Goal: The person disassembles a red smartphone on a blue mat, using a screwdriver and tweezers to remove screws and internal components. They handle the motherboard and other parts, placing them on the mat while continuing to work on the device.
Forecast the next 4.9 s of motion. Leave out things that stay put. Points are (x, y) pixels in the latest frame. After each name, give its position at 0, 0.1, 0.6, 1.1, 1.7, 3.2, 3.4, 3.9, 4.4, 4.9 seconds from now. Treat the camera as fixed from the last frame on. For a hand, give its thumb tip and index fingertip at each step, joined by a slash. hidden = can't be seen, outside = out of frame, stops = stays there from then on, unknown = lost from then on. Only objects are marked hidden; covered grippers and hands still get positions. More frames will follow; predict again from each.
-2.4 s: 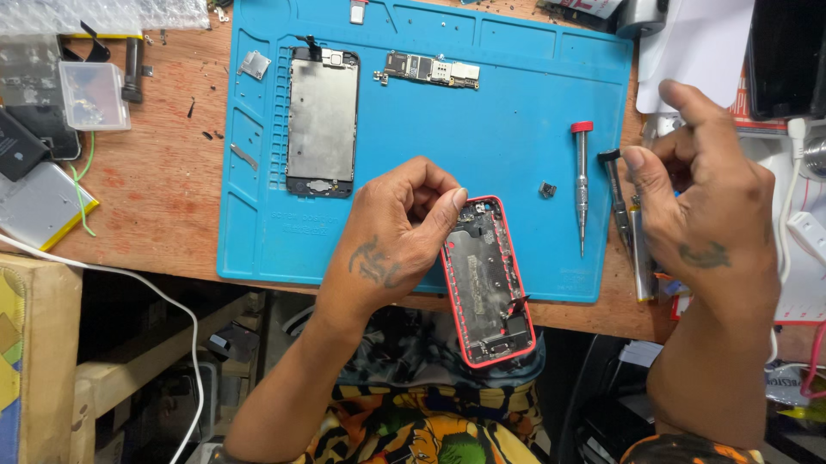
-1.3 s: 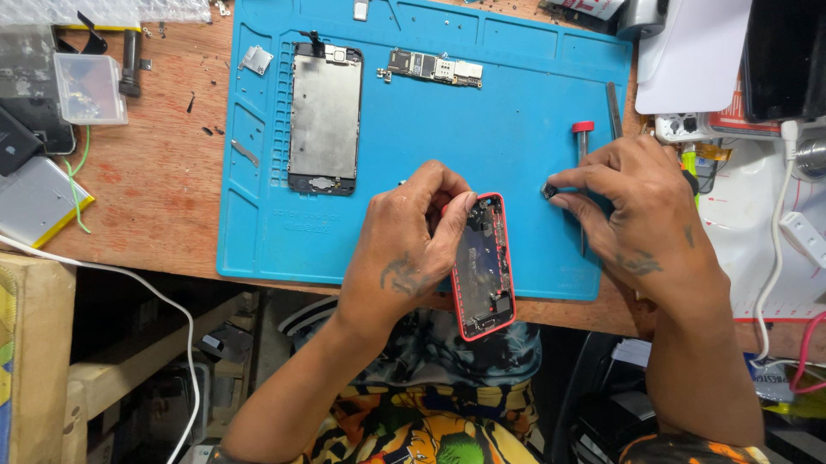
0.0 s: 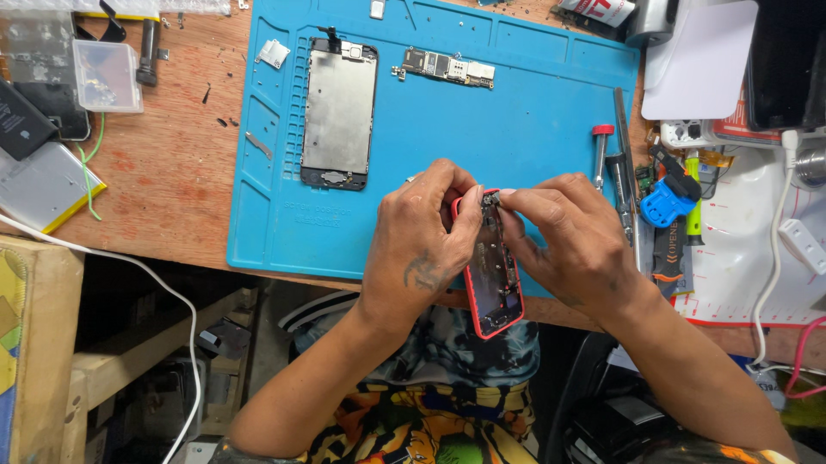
small black camera module: (490, 201) (490, 201) (492, 201) (489, 203) (501, 201) (506, 211) stops
left hand: (483, 190)/(469, 198) (483, 190)/(469, 198) (483, 193)/(471, 200) (484, 190)/(470, 198) (485, 190)/(477, 195) (497, 202)/(486, 204) stops
right hand: (505, 214)/(508, 194) (504, 214)/(508, 194) (505, 215)/(520, 192) (501, 215)/(509, 192) (513, 203)/(519, 179) (518, 214)/(520, 202) (517, 213)/(519, 202) (518, 213)/(518, 201) (519, 216)/(524, 204) (520, 215)/(524, 206)

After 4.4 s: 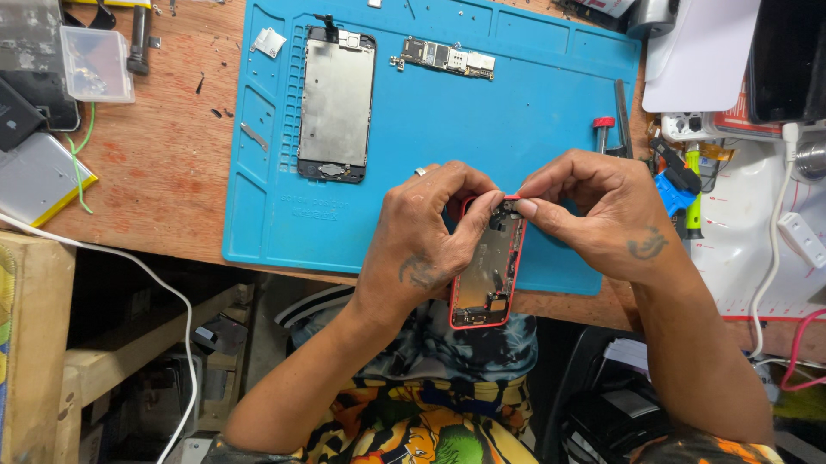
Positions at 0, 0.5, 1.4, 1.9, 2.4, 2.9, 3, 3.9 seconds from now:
silver screwdriver with red cap: (601, 146) (601, 146) (601, 146) (601, 146) (633, 169) (730, 154) (708, 153) (658, 227)
left hand: (500, 197)/(488, 202) (500, 200)/(489, 202) (489, 198)/(479, 198) (484, 196)/(475, 196) (477, 190)/(471, 192) (478, 187)/(470, 190) (478, 187)/(471, 190) (485, 191)/(475, 178)
right hand: (521, 210)/(525, 198) (522, 209)/(525, 200) (585, 138)/(584, 134) (625, 133)/(639, 131) (605, 158)/(617, 159) (634, 107)/(738, 54) (620, 101)/(694, 76) (602, 143)/(675, 127)

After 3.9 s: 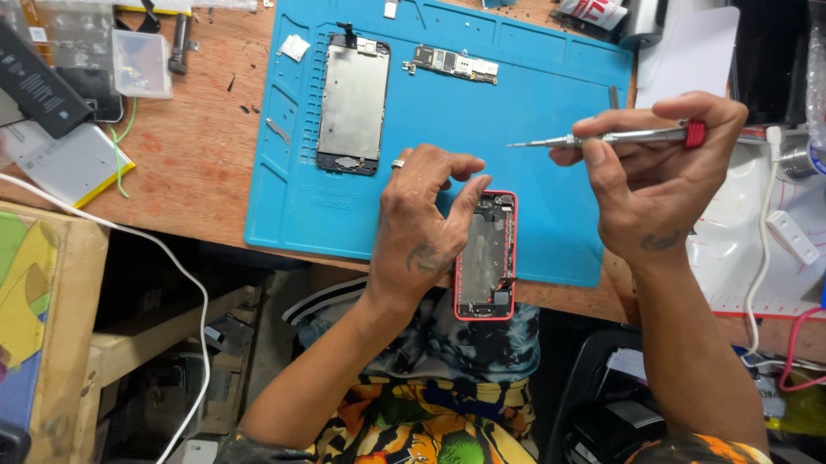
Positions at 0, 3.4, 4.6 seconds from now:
silver screwdriver with red cap: (614, 138) (697, 167) (701, 162)
left hand: (486, 181)/(477, 170) outside unknown
right hand: (592, 138)/(657, 120) (659, 153)/(750, 145) (663, 147)/(752, 141)

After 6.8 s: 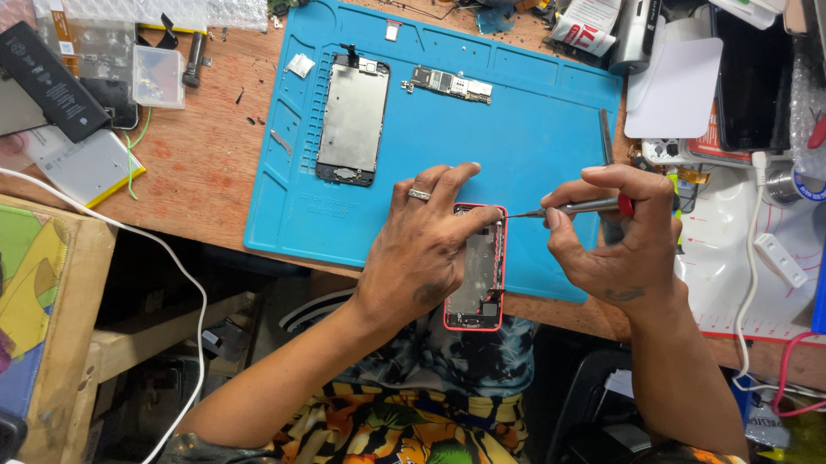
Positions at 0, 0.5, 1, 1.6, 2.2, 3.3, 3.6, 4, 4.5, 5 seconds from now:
silver screwdriver with red cap: (576, 209) (577, 209) (557, 226) (546, 214) (550, 214) (629, 145) (596, 89) (565, 57) (605, 136) (627, 138)
left hand: (469, 242)/(500, 213) (474, 244)/(500, 211) (469, 244)/(498, 211) (465, 240)/(498, 209) (464, 239)/(498, 209) (461, 239)/(496, 213) (462, 239)/(495, 215) (453, 223)/(479, 190) (447, 198)/(449, 180) (436, 319)/(440, 313)
right hand: (554, 208)/(596, 173) (552, 209)/(593, 174) (531, 232)/(557, 195) (520, 227)/(551, 177) (515, 227)/(557, 176) (590, 146)/(657, 130) (569, 89)/(622, 79) (549, 58)/(585, 39) (588, 129)/(649, 118) (614, 139)/(677, 127)

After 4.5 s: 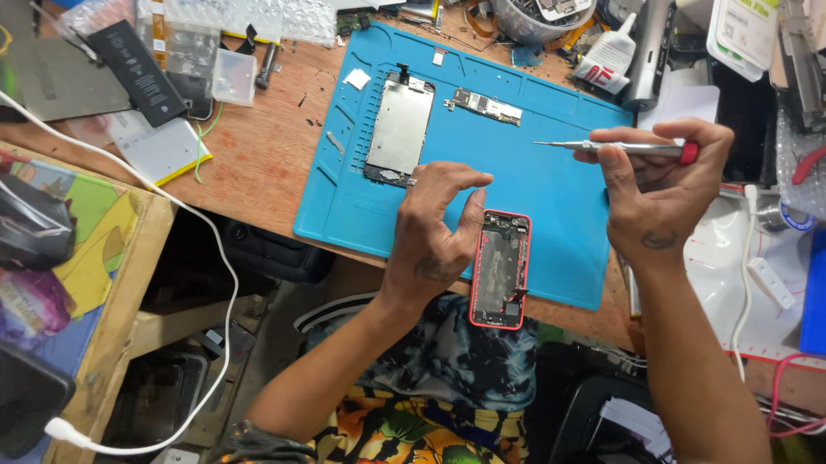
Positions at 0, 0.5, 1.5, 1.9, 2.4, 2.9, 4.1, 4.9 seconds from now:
silver screwdriver with red cap: (621, 148) (641, 151) (649, 164) (654, 165) (657, 158) (656, 158) (662, 165) (643, 188)
left hand: (481, 194)/(484, 177) (449, 324)/(453, 318) (469, 260)/(468, 257) (477, 261)/(476, 258) (485, 264)/(482, 260) (489, 264)/(485, 260) (493, 338)/(488, 331) (541, 195)/(534, 169)
right hand: (607, 141)/(660, 134) (630, 150)/(684, 143) (641, 160)/(696, 150) (645, 161)/(698, 152) (648, 153)/(703, 146) (645, 154)/(701, 144) (656, 162)/(709, 154) (634, 188)/(694, 174)

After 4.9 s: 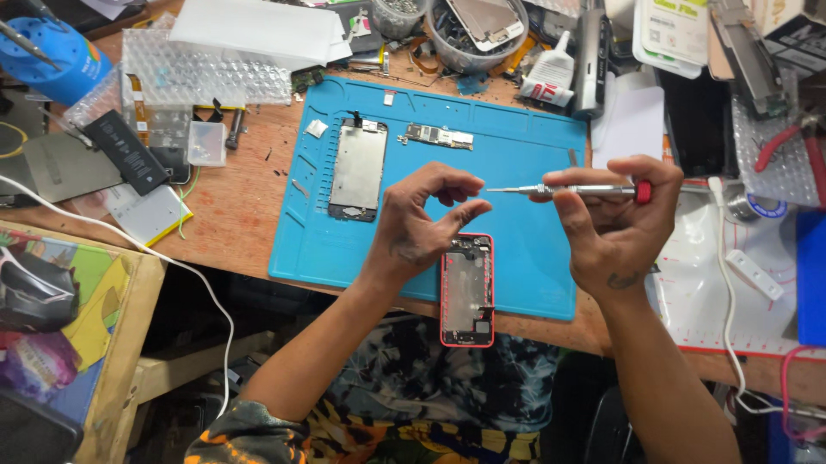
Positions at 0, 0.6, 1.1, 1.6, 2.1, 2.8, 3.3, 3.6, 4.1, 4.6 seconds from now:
silver screwdriver with red cap: (574, 191) (569, 194) (567, 193) (564, 189) (562, 188) (575, 193) (537, 221) (530, 221) (530, 221) (516, 229)
left hand: (487, 208)/(478, 187) (482, 203)/(478, 190) (478, 203)/(479, 191) (476, 206)/(476, 195) (477, 207)/(477, 197) (463, 198)/(461, 190) (465, 229)/(460, 223) stops
right hand: (565, 192)/(615, 172) (556, 194)/(605, 176) (554, 193)/(602, 174) (553, 189)/(598, 170) (554, 189)/(595, 167) (560, 191)/(611, 171) (516, 227)/(541, 194) (508, 228)/(530, 196) (510, 226)/(532, 194) (494, 236)/(516, 207)

